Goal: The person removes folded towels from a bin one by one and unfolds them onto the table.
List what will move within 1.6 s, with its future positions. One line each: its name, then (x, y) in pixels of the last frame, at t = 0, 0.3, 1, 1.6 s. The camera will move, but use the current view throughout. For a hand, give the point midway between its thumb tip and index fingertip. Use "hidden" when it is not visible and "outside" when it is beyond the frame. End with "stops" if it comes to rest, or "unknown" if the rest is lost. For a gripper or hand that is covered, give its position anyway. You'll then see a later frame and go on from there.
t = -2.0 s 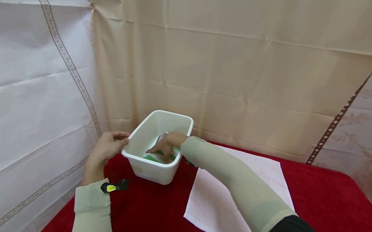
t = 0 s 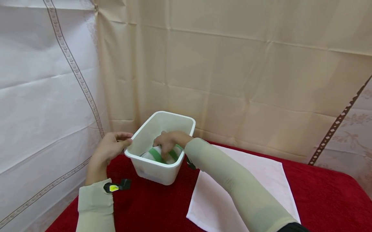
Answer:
green, white and brown striped panda towel: (160, 155) (159, 154) (158, 151) (158, 142)
right hand: (163, 156) (160, 154) (159, 149) (157, 137)

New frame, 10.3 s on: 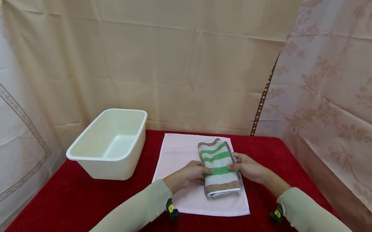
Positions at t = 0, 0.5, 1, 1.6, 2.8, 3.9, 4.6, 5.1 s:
green, white and brown striped panda towel: (219, 167) (219, 166) (218, 171) (218, 173) (212, 174) (202, 171) stops
left hand: (213, 171) (211, 172) (208, 181) (202, 170) (195, 154) (178, 170) stops
right hand: (225, 161) (227, 163) (230, 177) (231, 163) (197, 152) (182, 158) (211, 158) (230, 161)

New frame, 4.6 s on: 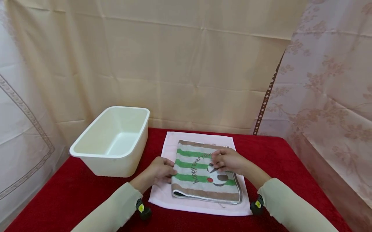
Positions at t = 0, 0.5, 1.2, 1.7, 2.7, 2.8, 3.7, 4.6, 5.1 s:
green, white and brown striped panda towel: (205, 170) (205, 170) (205, 170) (205, 171) (204, 170) (204, 170) (208, 167) (208, 196) (208, 195)
left hand: (177, 170) (177, 170) (177, 170) (177, 170) (178, 173) (178, 174) (178, 170) (176, 202) (180, 176)
right hand: (213, 157) (232, 160) (232, 166) (227, 169) (226, 165) (226, 168) (231, 173) (235, 205) (232, 180)

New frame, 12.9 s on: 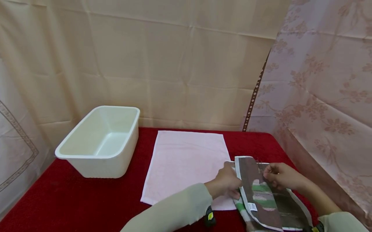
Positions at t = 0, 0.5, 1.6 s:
left hand: (240, 183) (248, 188) (239, 174)
right hand: (264, 177) (275, 171) (274, 173)

